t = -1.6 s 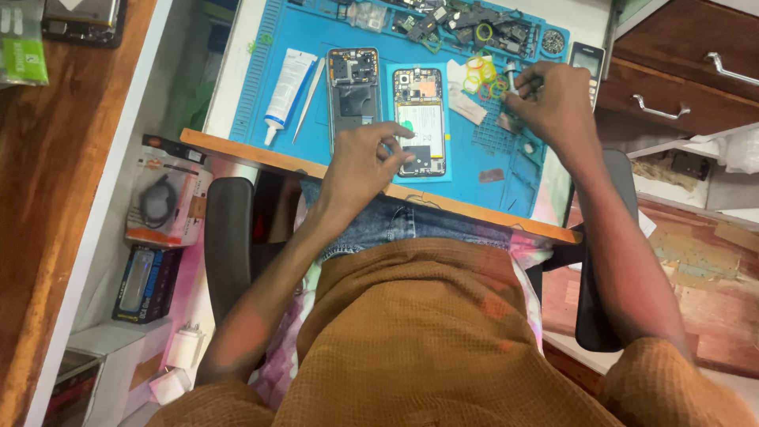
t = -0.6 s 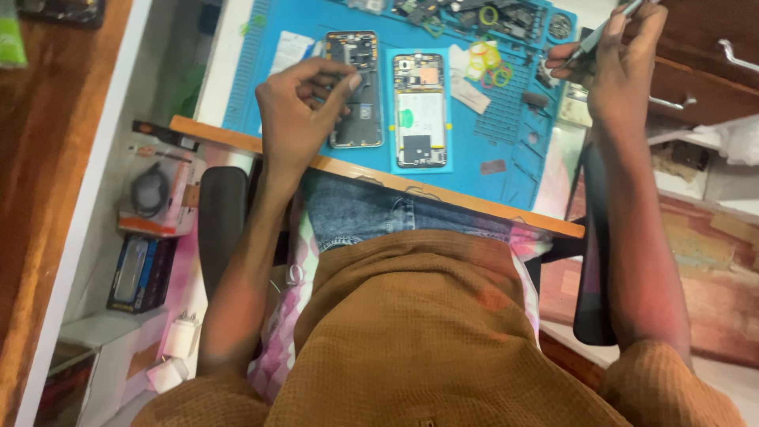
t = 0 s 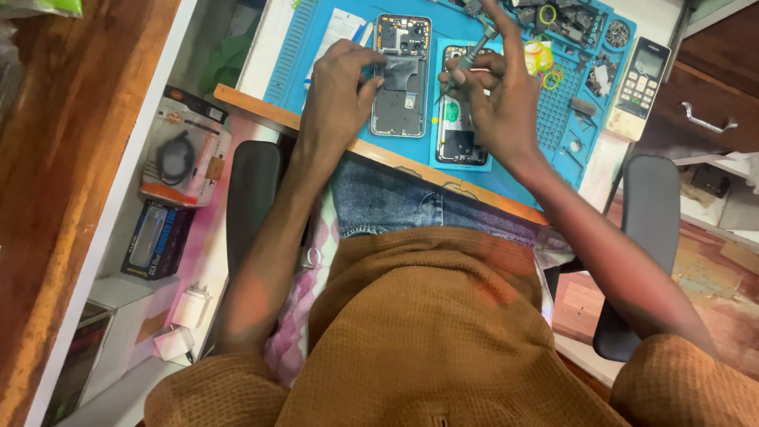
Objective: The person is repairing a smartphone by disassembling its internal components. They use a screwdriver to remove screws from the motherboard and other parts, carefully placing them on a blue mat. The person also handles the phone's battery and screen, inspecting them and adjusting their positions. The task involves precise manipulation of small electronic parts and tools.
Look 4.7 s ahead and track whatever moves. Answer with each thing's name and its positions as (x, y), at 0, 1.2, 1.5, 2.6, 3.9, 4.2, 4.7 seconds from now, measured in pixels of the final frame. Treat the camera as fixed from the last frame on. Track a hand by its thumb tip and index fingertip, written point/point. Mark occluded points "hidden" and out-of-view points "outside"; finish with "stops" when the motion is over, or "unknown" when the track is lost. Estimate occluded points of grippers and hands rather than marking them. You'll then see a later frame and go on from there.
silver precision screwdriver: (468, 59) (445, 60) (423, 73) (413, 52) (432, 56) (435, 53) (525, 11)
left hand: (382, 79)/(382, 57) (377, 75)/(376, 56) (362, 59)/(374, 51) (355, 58)/(369, 50) (406, 97)/(397, 69) (406, 80)/(403, 71) (370, 43)/(373, 41)
right hand: (457, 68)/(489, 1) (431, 81)/(452, 18) (414, 84)/(436, 30) (414, 59)/(437, 14) (435, 54)/(466, 4) (436, 52)/(470, 2) (533, 14)/outside

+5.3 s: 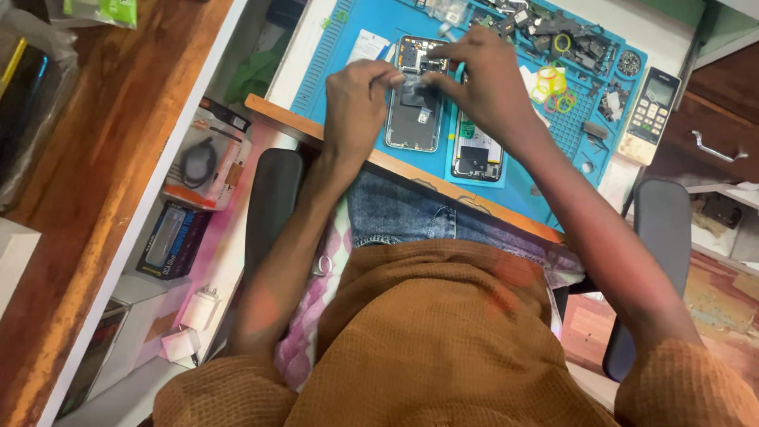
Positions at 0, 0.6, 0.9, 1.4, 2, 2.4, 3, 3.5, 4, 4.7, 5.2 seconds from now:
silver precision screwdriver: (485, 54) (434, 68) (435, 66) (473, 69) (529, 74) (541, 123) hidden hidden hidden hidden hidden
black motherboard cover plate: (419, 66) (415, 70) (415, 67) (438, 20) (480, 81) (489, 140) (496, 118) (493, 90) (488, 95) (480, 94) (482, 100)
left hand: (392, 71)/(397, 70) (398, 83)/(400, 87) (401, 78)/(400, 80) (410, 76)/(405, 73) (440, 97)/(447, 100) (457, 136)/(467, 136) (431, 91)/(440, 86) (400, 62)/(403, 69) (385, 48)/(389, 60) (449, 122)/(441, 118) (443, 138)/(448, 124)
right hand: (430, 81)/(436, 59) (417, 114)/(423, 85) (419, 93)/(424, 84) (462, 6)/(464, 5) (528, 81)/(513, 97) (500, 132)/(496, 115) (518, 105)/(509, 107) (515, 79)/(512, 74) (509, 81)/(510, 78) (500, 82)/(504, 89) (503, 85)/(509, 90)

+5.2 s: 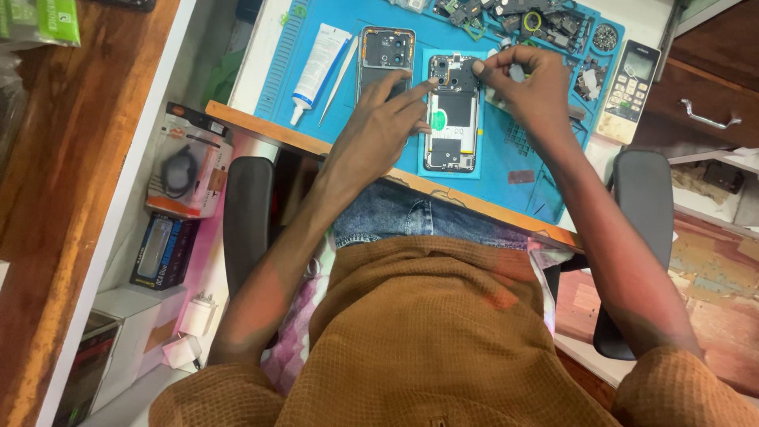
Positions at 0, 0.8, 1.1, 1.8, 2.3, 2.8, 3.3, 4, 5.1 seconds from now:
silver precision screwdriver: hidden (472, 52) (470, 52) (459, 77) (441, 93) (451, 75) (463, 59) (465, 72) (445, 108)
left hand: (419, 126)/(424, 111) (428, 126)/(424, 104) (426, 126)/(425, 100) (411, 111)/(408, 103) (396, 88)/(397, 80) (378, 71)/(370, 77) (362, 61)/(356, 70) (406, 101)/(411, 103) (387, 88)/(389, 80)
right hand: (478, 67)/(485, 72) (461, 77)/(463, 62) (457, 80)/(454, 61) (459, 79)/(467, 39) (429, 105)/(444, 54) (448, 71)/(470, 46) (458, 57)/(488, 22) (465, 75)/(498, 22) (439, 112)/(449, 52)

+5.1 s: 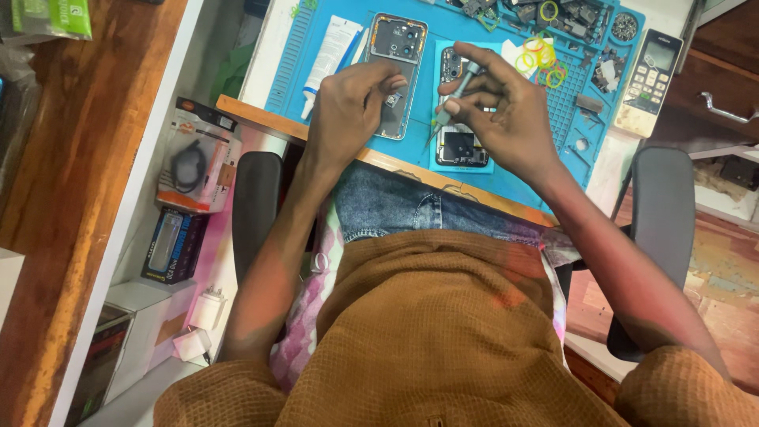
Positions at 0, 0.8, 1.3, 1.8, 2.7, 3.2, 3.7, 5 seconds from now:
silver precision screwdriver: (453, 100) (534, 38) (528, 53) (523, 58) (523, 59) (522, 58) (523, 58) (509, 55)
left hand: (394, 80)/(397, 72) (424, 106)/(429, 105) (439, 108)/(471, 86) (450, 99)/(476, 71) (455, 100)/(477, 70) stops
right hand: (447, 103)/(457, 42) (544, 24)/outside (530, 49)/(555, 18) (527, 46)/(551, 19) (526, 48)/(548, 19) (525, 44)/(545, 21) (526, 45)/(545, 19) (512, 59)/(514, 17)

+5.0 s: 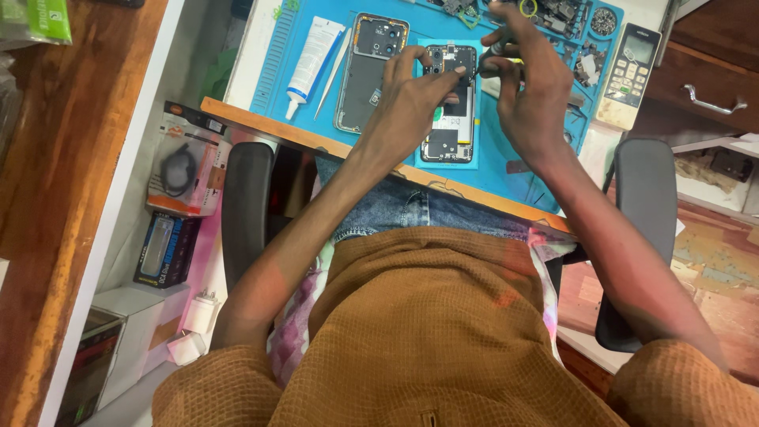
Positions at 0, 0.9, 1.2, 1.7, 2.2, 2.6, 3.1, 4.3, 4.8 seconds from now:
silver precision screwdriver: (495, 50) (480, 51) (483, 49) (486, 52) (497, 44) (531, 40) hidden (509, 81) (509, 81)
thin phone mid-frame: (372, 74) (372, 74) (372, 74) (372, 74) (372, 74) (372, 74) (372, 74) (392, 63) (419, 49)
left hand: (446, 97)/(461, 68) (438, 99)/(457, 73) (437, 98)/(460, 69) (435, 100)/(458, 74) (434, 100)/(459, 69) (432, 92)/(457, 59) (332, 16)/(335, 26) (356, 43)/(354, 56) (362, 51)/(356, 56)
right hand: (498, 54)/(498, 11) (489, 62)/(479, 11) (475, 60)/(479, 8) (523, 56)/outside (496, 53)/outside (523, 37)/outside (498, 87)/(519, 45) (413, 87)/(419, 93) (435, 84)/(437, 88)

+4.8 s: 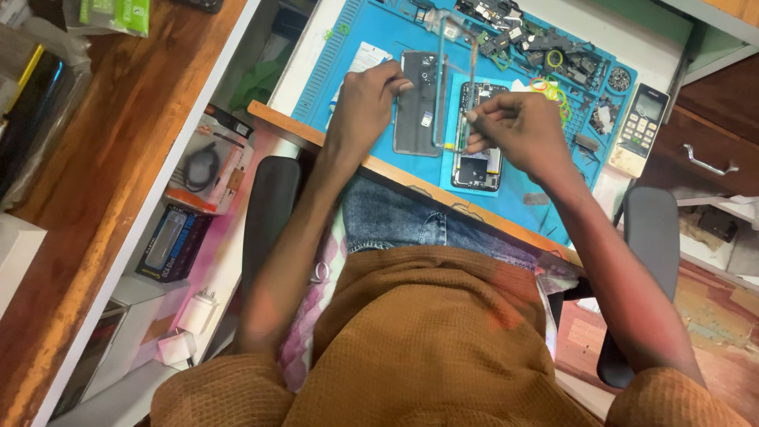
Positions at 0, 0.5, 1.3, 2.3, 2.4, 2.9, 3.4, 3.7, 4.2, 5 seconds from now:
black motherboard cover plate: (485, 100) (485, 100) (485, 100) (485, 100) (485, 100) (485, 100) (485, 100) (486, 106) (508, 96) (514, 135)
thin phone mid-frame: (455, 82) (489, 77) (488, 99) (494, 122) (516, 107) (477, 135) (475, 136) (477, 132) (499, 122) (497, 153)
open phone body with blue film: (480, 136) (480, 136) (480, 136) (480, 136) (480, 136) (480, 136) (480, 136) (478, 133) (500, 121) (502, 148)
left hand: (406, 79)/(399, 83) (415, 99)/(414, 92) (436, 90)/(440, 63) (461, 108)/(459, 61) (464, 120)/(460, 75) (466, 152)/(466, 119) (441, 151)/(463, 118) (439, 148)/(467, 119) (474, 122)/(453, 61) (480, 132)/(485, 110)
right hand: (471, 115)/(471, 119) (504, 104)/(503, 108) (490, 141)/(485, 143) (519, 146)/(519, 143) (520, 146)/(522, 144) (495, 160)/(505, 162) (503, 129)/(515, 119) (500, 128)/(495, 132) (517, 136)/(519, 115) (537, 121)/(531, 122)

